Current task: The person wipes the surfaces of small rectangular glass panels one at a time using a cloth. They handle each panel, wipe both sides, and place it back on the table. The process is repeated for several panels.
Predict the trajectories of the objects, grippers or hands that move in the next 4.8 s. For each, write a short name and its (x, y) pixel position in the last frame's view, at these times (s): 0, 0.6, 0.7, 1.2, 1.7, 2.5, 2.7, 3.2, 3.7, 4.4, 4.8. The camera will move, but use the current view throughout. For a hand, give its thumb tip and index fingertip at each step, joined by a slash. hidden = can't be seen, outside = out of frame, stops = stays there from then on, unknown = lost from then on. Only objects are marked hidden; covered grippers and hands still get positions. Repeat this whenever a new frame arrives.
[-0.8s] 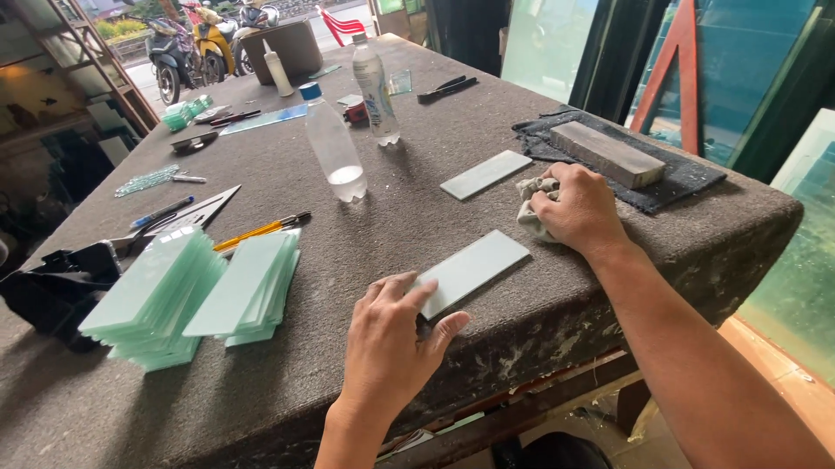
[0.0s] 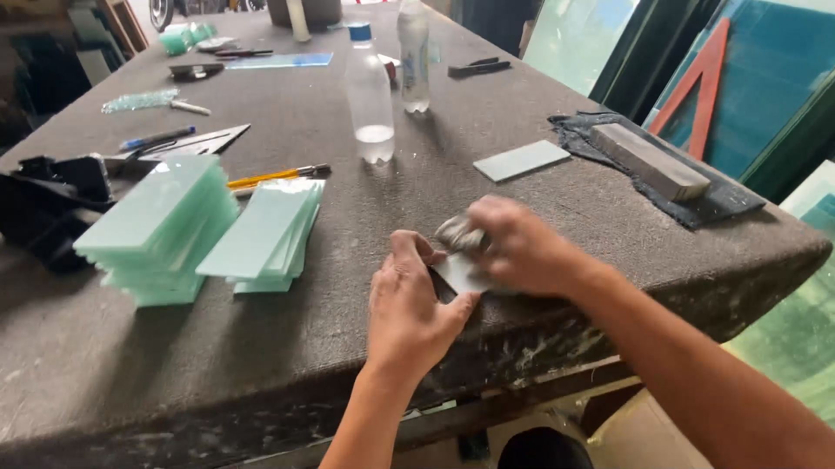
crumpled grey cloth: (459, 236) (434, 245) (438, 248) (460, 247) (513, 222) (490, 232) (548, 195) (555, 168) (576, 184) (564, 198) (560, 200)
small rectangular glass panel: (465, 272) (510, 249) (516, 243) (482, 274) (482, 274) (497, 271) (514, 258) (515, 229) (504, 225) (260, 225) (248, 243)
left hand: (472, 303)/(429, 256) (471, 303)/(417, 222) (467, 305)/(415, 223) (491, 342)/(422, 213) (514, 345)/(447, 222) (516, 314)/(468, 264) (507, 307)/(461, 272) (474, 250)/(463, 266) (466, 239)/(453, 247) (249, 251)/(240, 245) (412, 223)/(391, 191)
right hand: (471, 261)/(476, 241) (445, 264)/(443, 244) (448, 266)/(444, 248) (465, 273)/(464, 242) (510, 246)/(507, 238) (499, 246)/(483, 229) (546, 204)/(538, 188) (554, 190)/(553, 182) (585, 182)/(587, 172) (575, 188)/(568, 178) (569, 205)/(578, 204)

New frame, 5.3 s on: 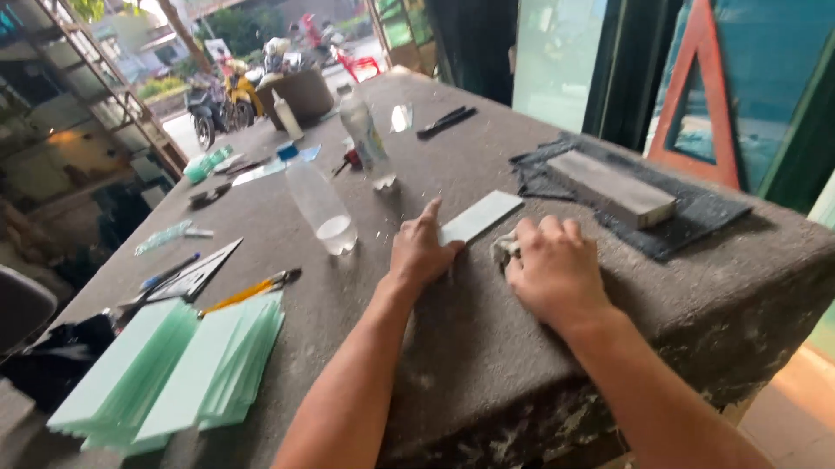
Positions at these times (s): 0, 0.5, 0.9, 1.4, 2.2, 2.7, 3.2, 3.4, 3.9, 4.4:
crumpled grey cloth: (506, 251) (490, 249) (388, 319) (406, 287) (402, 332) (455, 274) (378, 332) (423, 268) (471, 226) (500, 231)
small rectangular glass panel: (478, 218) (413, 333) (359, 369) (368, 360) (376, 357) (387, 353) (396, 324) (387, 350) (396, 339) (428, 327)
left hand: (460, 249)/(438, 203) (406, 391)/(353, 325) (391, 458)/(369, 392) (390, 458)/(368, 393) (394, 455)/(377, 397) (397, 451)/(377, 390) (396, 454)/(378, 397) (400, 451)/(380, 390) (406, 426)/(382, 374) (470, 309)/(436, 291)
right hand: (516, 266)/(527, 250) (505, 260)/(493, 240) (397, 334)/(407, 322) (404, 304)/(411, 293) (420, 334)/(402, 323) (451, 284)/(450, 274) (383, 322)/(384, 330) (405, 284)/(416, 274) (478, 219)/(491, 216) (504, 227)/(519, 222)

